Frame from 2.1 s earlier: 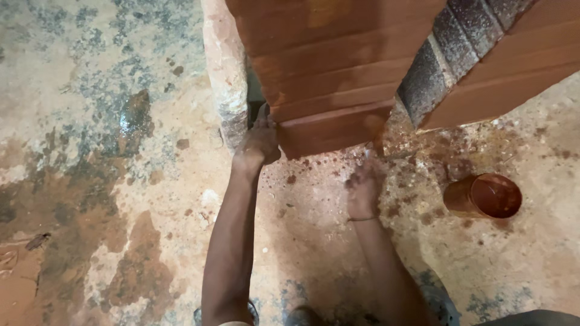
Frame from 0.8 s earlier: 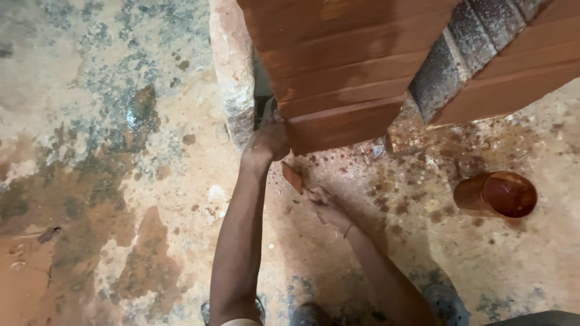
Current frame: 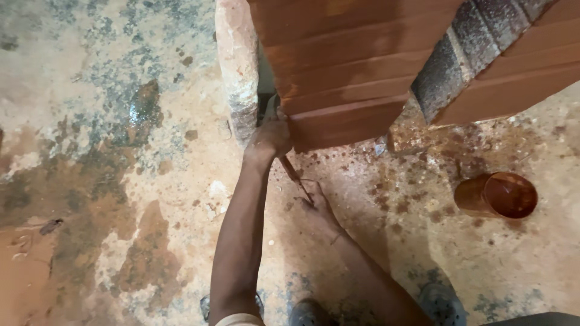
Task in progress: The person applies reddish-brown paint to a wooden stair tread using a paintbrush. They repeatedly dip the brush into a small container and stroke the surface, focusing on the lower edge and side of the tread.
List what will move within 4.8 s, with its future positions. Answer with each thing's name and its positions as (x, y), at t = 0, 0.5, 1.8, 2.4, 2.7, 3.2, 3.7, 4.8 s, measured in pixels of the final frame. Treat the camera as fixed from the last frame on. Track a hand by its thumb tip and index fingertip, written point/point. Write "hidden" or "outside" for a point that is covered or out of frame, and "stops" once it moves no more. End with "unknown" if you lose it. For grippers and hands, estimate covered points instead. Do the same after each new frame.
paintbrush: (294, 177) (344, 119) (317, 133) (381, 90) (379, 110) (399, 110) (385, 139) (333, 175)
left hand: (280, 131)/(276, 110) (285, 126)/(283, 114) (284, 132)/(284, 127) (289, 131)/(283, 124) (286, 128)/(282, 127) (282, 113)/(275, 115) (278, 119)/(272, 123) (285, 127)/(284, 129)
right hand: (299, 200)/(302, 185) (347, 166)/(349, 149) (322, 168)/(325, 152) (382, 153)/(388, 123) (372, 147)/(381, 133) (401, 153)/(406, 144) (380, 170)/(391, 158) (325, 193)/(325, 183)

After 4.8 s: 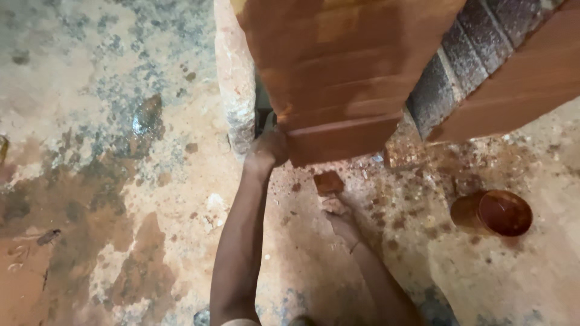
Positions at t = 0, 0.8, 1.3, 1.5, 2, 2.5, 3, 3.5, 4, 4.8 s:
paintbrush: (330, 189) (301, 159) (304, 161) (318, 125) (317, 178) (338, 167) (365, 161) (334, 167) (396, 158) (358, 152)
left hand: (282, 142)/(281, 143) (270, 147)/(281, 135) (273, 142)/(280, 136) (279, 135)/(280, 136) (278, 138)/(283, 129) (280, 135)/(279, 134) (281, 136)/(278, 127) (283, 142)/(278, 140) (279, 139)/(277, 131) (298, 130)/(280, 131)
right hand: (321, 206)/(322, 196) (298, 191)/(296, 186) (303, 186)/(300, 183) (317, 185)/(314, 175) (321, 205)/(318, 199) (324, 196)/(323, 193) (356, 189)/(372, 176) (327, 196)/(334, 185) (377, 179)/(393, 171) (343, 192)/(360, 174)

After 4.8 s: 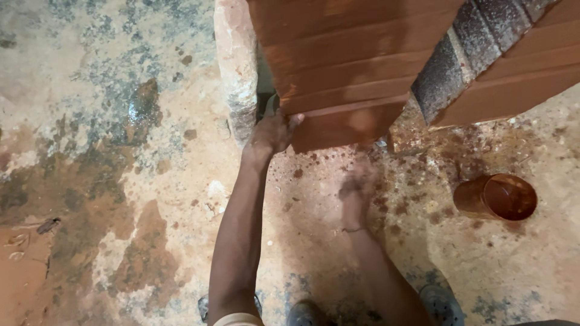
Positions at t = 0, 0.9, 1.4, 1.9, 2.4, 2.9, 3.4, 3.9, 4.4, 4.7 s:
paintbrush: (362, 138) (342, 172) (342, 130) (322, 174) (326, 123) (321, 165) (357, 113) (356, 156) (416, 94) (379, 147)
left hand: (302, 114)/(283, 116) (302, 117)/(281, 122) (299, 114)/(286, 123) (297, 114)/(284, 119) (289, 104)/(282, 110) (287, 122)/(284, 121) (284, 125)/(284, 122) (286, 122)/(281, 122) stops
right hand: (347, 178)/(364, 160) (343, 193)/(345, 182) (338, 170)/(339, 165) (326, 194)/(325, 185) (329, 170)/(331, 156) (322, 185)/(322, 176) (352, 155)/(359, 142) (356, 177)/(359, 169) (404, 146)/(413, 132) (374, 172)/(379, 167)

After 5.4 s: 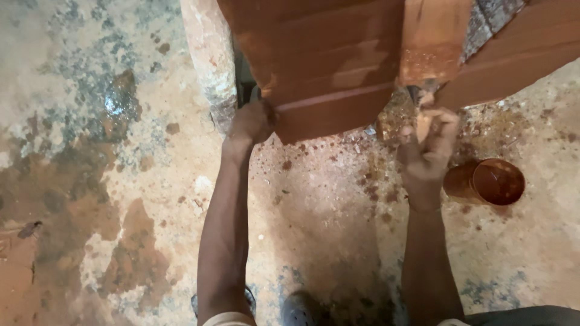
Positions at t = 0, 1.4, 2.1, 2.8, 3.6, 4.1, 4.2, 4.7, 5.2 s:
paintbrush: (427, 74) (419, 107) (406, 132) (380, 126) (343, 128) (349, 130) (311, 142) (413, 131) (294, 155)
right hand: (403, 125)/(421, 117) (409, 136)/(403, 142) (395, 155)/(387, 159) (375, 153)/(369, 150) (337, 162)/(339, 155) (344, 160)/(340, 169) (315, 184)/(312, 184) (392, 153)/(395, 152) (310, 182)/(307, 171)

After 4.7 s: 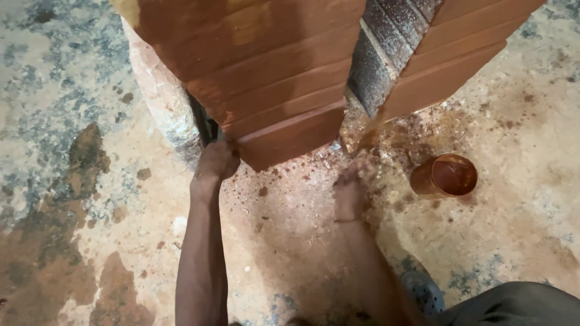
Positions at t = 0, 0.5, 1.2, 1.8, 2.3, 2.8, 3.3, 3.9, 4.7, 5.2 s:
paintbrush: (367, 142) (263, 182) (297, 157) (353, 150) (271, 174) (300, 160) (335, 143) (265, 167) (269, 160) (308, 134)
left hand: (235, 150)/(234, 152) (240, 146)/(233, 143) (237, 151)/(235, 156) (239, 149)/(234, 150) (238, 146)/(227, 132) (236, 145)/(231, 147) (234, 146)/(231, 141) (233, 147)/(232, 142) (235, 145)/(234, 137) (232, 147)/(231, 150)
right hand: (353, 165)/(356, 164) (283, 205)/(278, 195) (302, 184)/(299, 180) (342, 178)/(344, 174) (289, 204)/(287, 200) (300, 192)/(300, 191) (327, 173)/(332, 165) (283, 198)/(281, 185) (290, 190)/(285, 179) (308, 172)/(308, 158)

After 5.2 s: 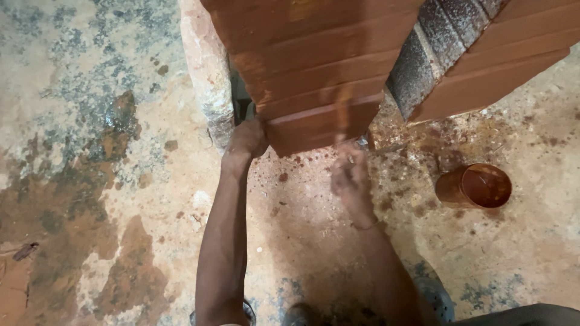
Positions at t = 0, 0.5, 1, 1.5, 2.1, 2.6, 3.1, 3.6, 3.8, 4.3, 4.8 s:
paintbrush: (343, 123) (386, 117) (298, 140) (388, 110) (386, 112) (286, 132) (412, 101) (293, 102) (424, 77) (259, 117) (430, 87)
left hand: (262, 128)/(260, 131) (264, 126)/(261, 124) (259, 126)/(249, 129) (261, 128)/(261, 126) (263, 129)/(262, 127) (263, 130)/(260, 129) (261, 126)/(261, 124) (264, 132)/(260, 129) (262, 127)/(261, 127) (265, 133)/(249, 113) (261, 130)/(262, 127)
right hand: (338, 162)/(339, 147) (377, 150)/(378, 144) (312, 176)/(312, 163) (381, 144)/(377, 144) (374, 151)/(377, 143) (303, 175)/(301, 162) (393, 141)/(402, 122) (315, 157)/(312, 138) (409, 126)/(423, 97) (289, 161)/(285, 144) (416, 131)/(418, 112)

